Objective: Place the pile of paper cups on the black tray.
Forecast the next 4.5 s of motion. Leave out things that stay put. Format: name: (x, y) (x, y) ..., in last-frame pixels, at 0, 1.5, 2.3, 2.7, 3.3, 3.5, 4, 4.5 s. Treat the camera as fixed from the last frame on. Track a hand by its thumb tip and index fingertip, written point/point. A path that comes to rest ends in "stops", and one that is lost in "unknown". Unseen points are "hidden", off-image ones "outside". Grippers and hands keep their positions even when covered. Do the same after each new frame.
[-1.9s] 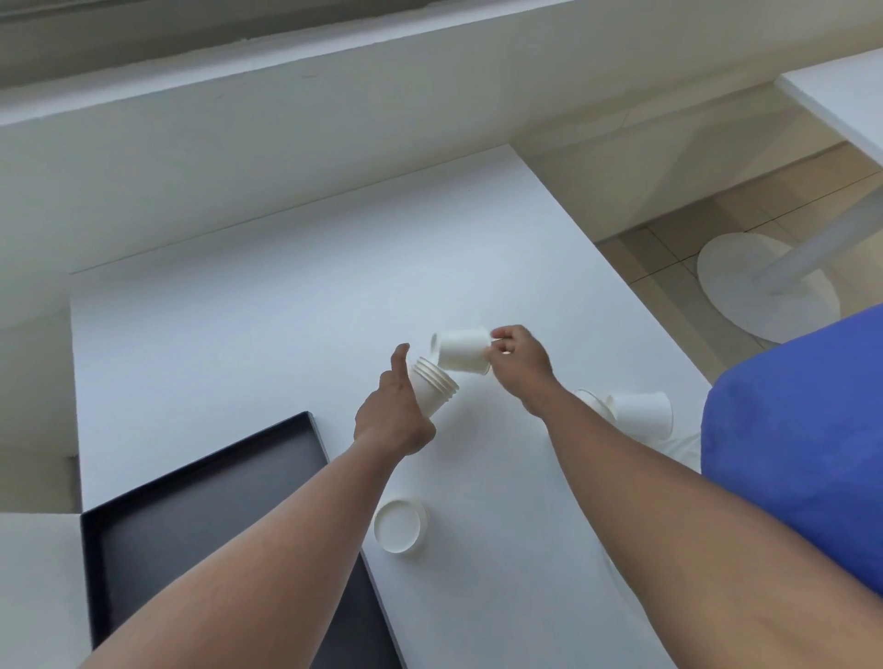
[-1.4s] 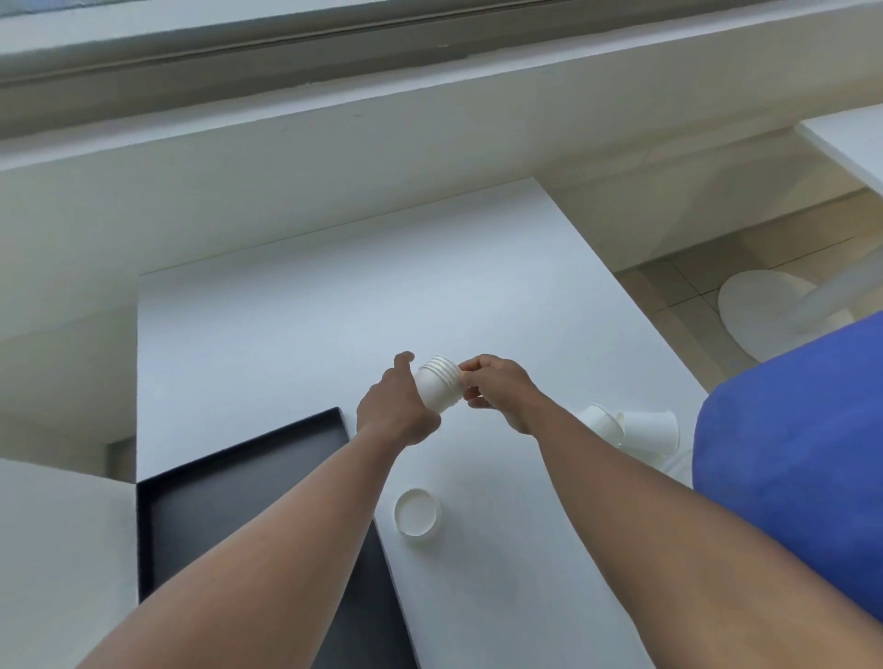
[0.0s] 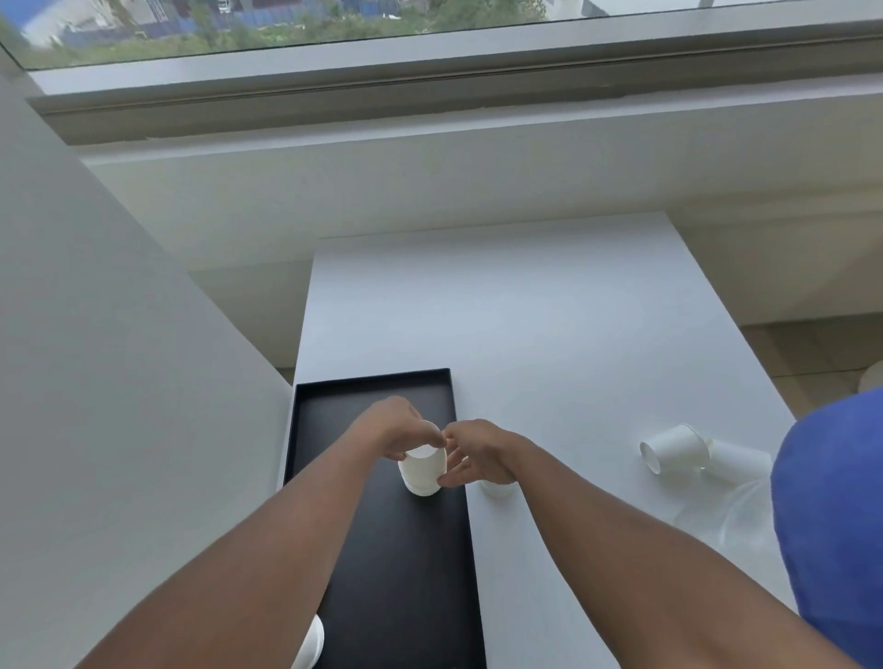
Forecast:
white paper cup: (673, 450) hidden (651, 444) (647, 442) (642, 439) (640, 438) (599, 395) (570, 356)
white paper cup: (738, 462) (738, 462) (748, 466) (750, 459) (692, 421) (673, 409) (628, 379) (594, 343)
left hand: (440, 441)/(424, 446) (552, 405)/(552, 390) (665, 451)/(637, 411) (661, 454)/(654, 434) (658, 454)/(649, 436) (627, 453)/(624, 429) (581, 409)/(578, 386) (545, 369)/(548, 334)
right hand: (445, 447)/(438, 454) (644, 415)/(671, 420) (682, 426)/(714, 438) (682, 429)/(709, 442) (684, 433)/(709, 433) (679, 422)/(699, 424) (648, 385)/(651, 374) (605, 342)/(596, 334)

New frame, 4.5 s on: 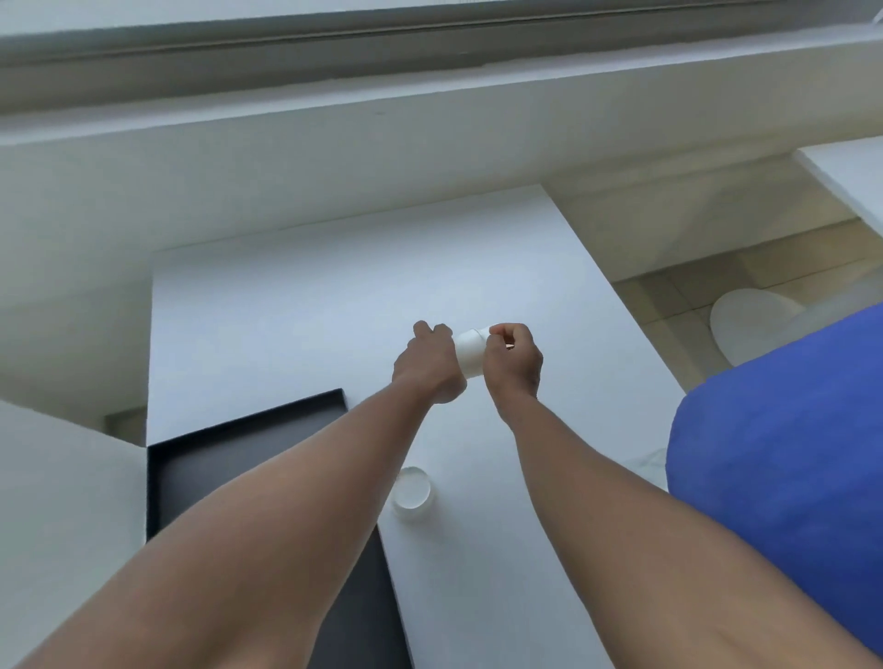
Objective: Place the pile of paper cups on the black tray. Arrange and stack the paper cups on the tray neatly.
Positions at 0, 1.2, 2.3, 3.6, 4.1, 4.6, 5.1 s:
white paper cup: (469, 355) (423, 457) (419, 498) (428, 489) (437, 489) (433, 481) (419, 423)
white paper cup: (411, 492) (411, 492) hidden (433, 511) (440, 508) (438, 507) hidden
left hand: (442, 378)/(441, 337) (426, 474)/(421, 423) (444, 505)/(410, 462) (443, 470)/(435, 476) (450, 475)/(442, 485) (445, 465)/(436, 476) (434, 400)/(419, 419)
right hand: (499, 340)/(489, 332) (424, 417)/(419, 450) (417, 470)/(416, 488) (419, 465)/(426, 482) (430, 463)/(431, 488) (429, 456)/(432, 482) (406, 385)/(413, 421)

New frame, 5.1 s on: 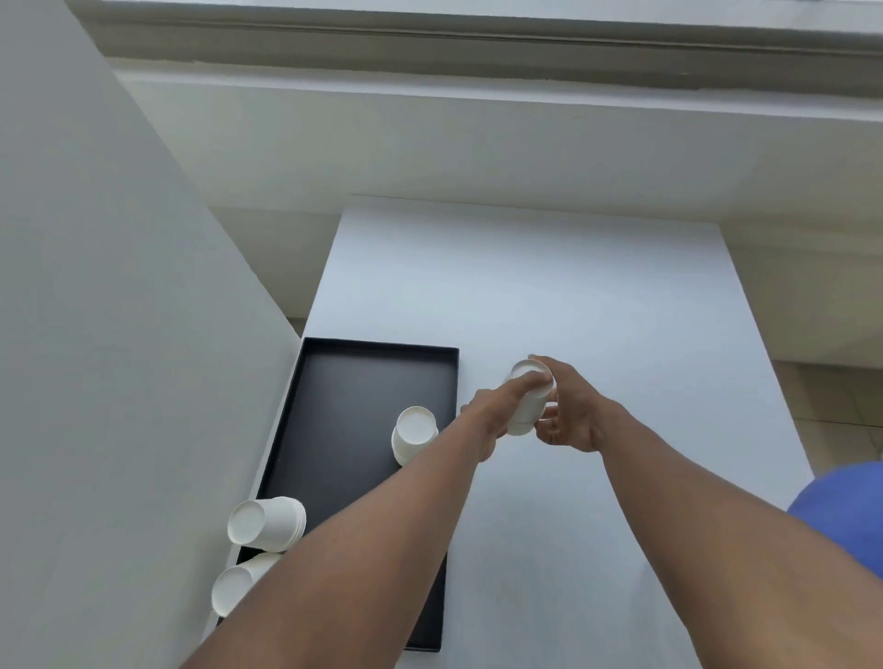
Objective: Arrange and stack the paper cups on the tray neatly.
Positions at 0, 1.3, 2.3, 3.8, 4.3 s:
white paper cup: (527, 396) (228, 470) (189, 598) (220, 608) hidden
left hand: (553, 377)/(525, 395) (226, 444)/(253, 442) (185, 584)/(213, 559) (266, 481)/(261, 454) (366, 438)/(355, 442)
right hand: (527, 359)/(519, 394) (194, 437)/(239, 454) (164, 583)/(212, 574) (279, 497)/(320, 482) (366, 367)/(392, 380)

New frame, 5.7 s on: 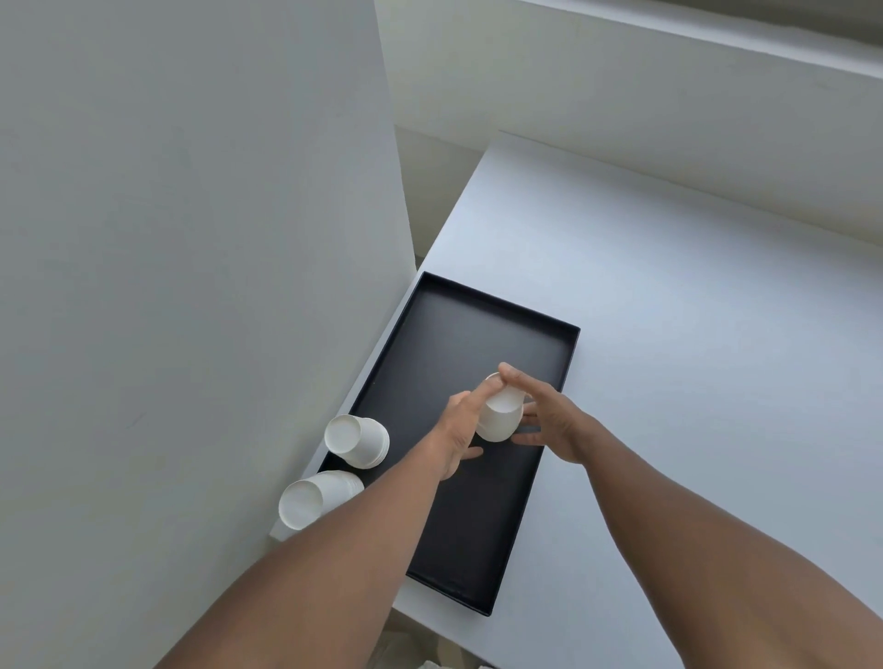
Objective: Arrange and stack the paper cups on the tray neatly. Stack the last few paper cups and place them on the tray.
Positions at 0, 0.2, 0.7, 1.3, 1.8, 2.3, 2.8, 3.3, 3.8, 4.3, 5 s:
stack of white paper cups: (499, 408) (477, 404) (419, 382) (337, 407) (326, 418) (337, 431) (345, 433) (338, 428) stops
left hand: (504, 376)/(496, 393) (480, 369)/(479, 387) (421, 343)/(433, 364) (324, 364)/(354, 379) (300, 378)/(337, 399) (314, 396)/(335, 414) (325, 414)/(337, 418) (351, 390)/(341, 369) (428, 388)/(417, 352) (489, 409)/(478, 365) (534, 535)/(540, 478)
right hand: (498, 371)/(492, 393) (480, 372)/(478, 391) (423, 351)/(425, 367) (323, 370)/(338, 389) (304, 380)/(326, 405) (317, 399)/(339, 415) (330, 414)/(352, 417) (383, 400)/(404, 420) (483, 395)/(496, 377) (527, 420)/(548, 385) (579, 557)/(611, 517)

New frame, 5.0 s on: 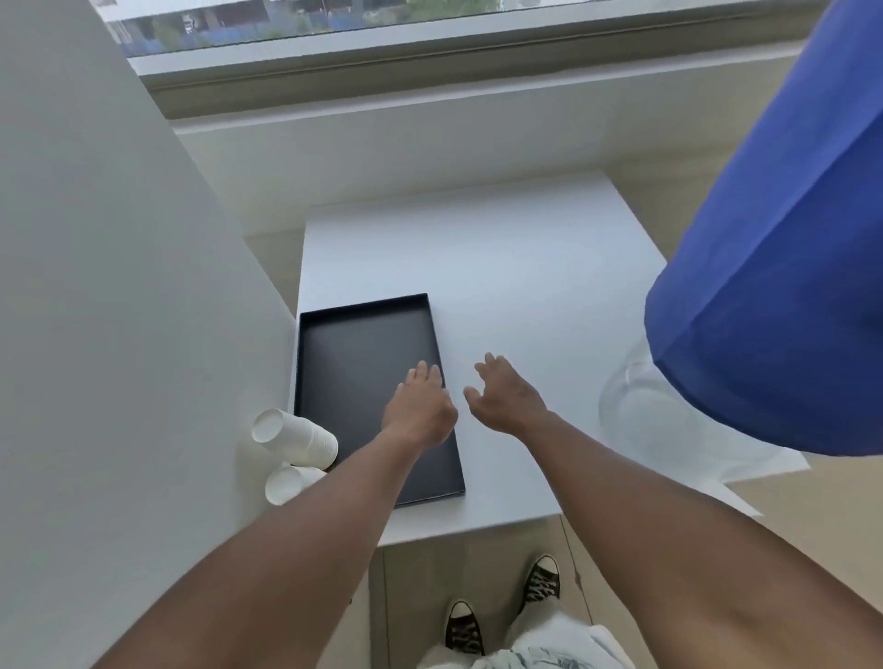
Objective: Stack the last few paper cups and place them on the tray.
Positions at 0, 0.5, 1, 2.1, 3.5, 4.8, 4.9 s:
white paper cup: hidden (724, 512) (724, 512) (716, 504) (616, 500) (290, 465) (288, 468)
left hand: (438, 389)/(428, 364) (498, 419)/(488, 391) (605, 476)/(579, 446) (711, 529)/(708, 515) (598, 509)/(607, 510) (226, 475)/(254, 495) (227, 469)/(267, 491)
right hand: (470, 386)/(480, 362) (534, 424)/(541, 405) (646, 487)/(646, 480) (739, 531)/(741, 494) (632, 534)/(636, 487) (281, 490)/(276, 440) (280, 492)/(270, 445)

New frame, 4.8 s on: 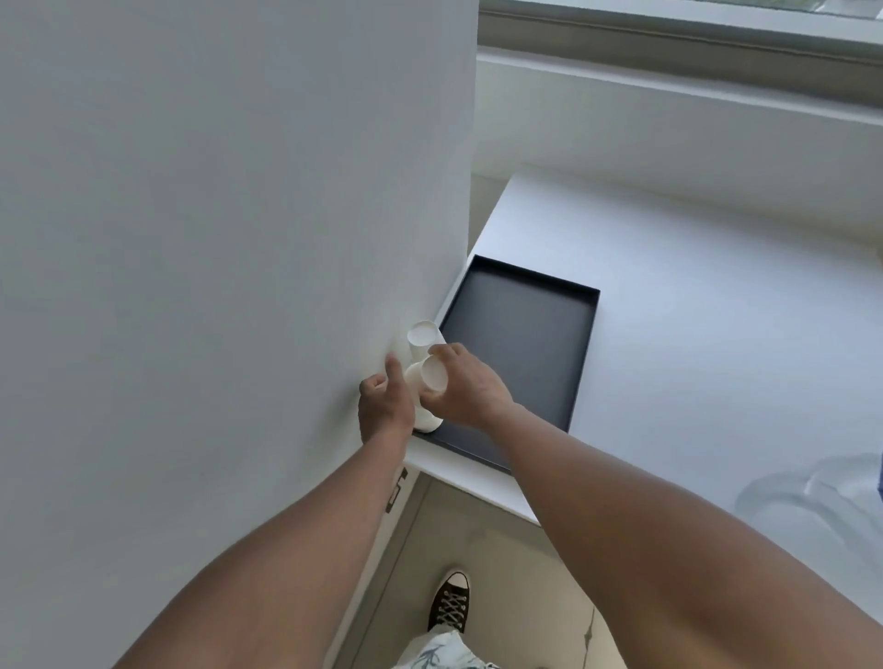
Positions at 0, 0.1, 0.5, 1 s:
white paper cup: (432, 375) (428, 376) (420, 378) (416, 387)
left hand: (388, 355)/(392, 383) (391, 351)/(402, 385) (406, 366)/(417, 380) (414, 385)/(407, 381)
right hand: (421, 390)/(432, 349) (419, 391)/(425, 350) (417, 390)/(420, 354) (427, 397)/(421, 371)

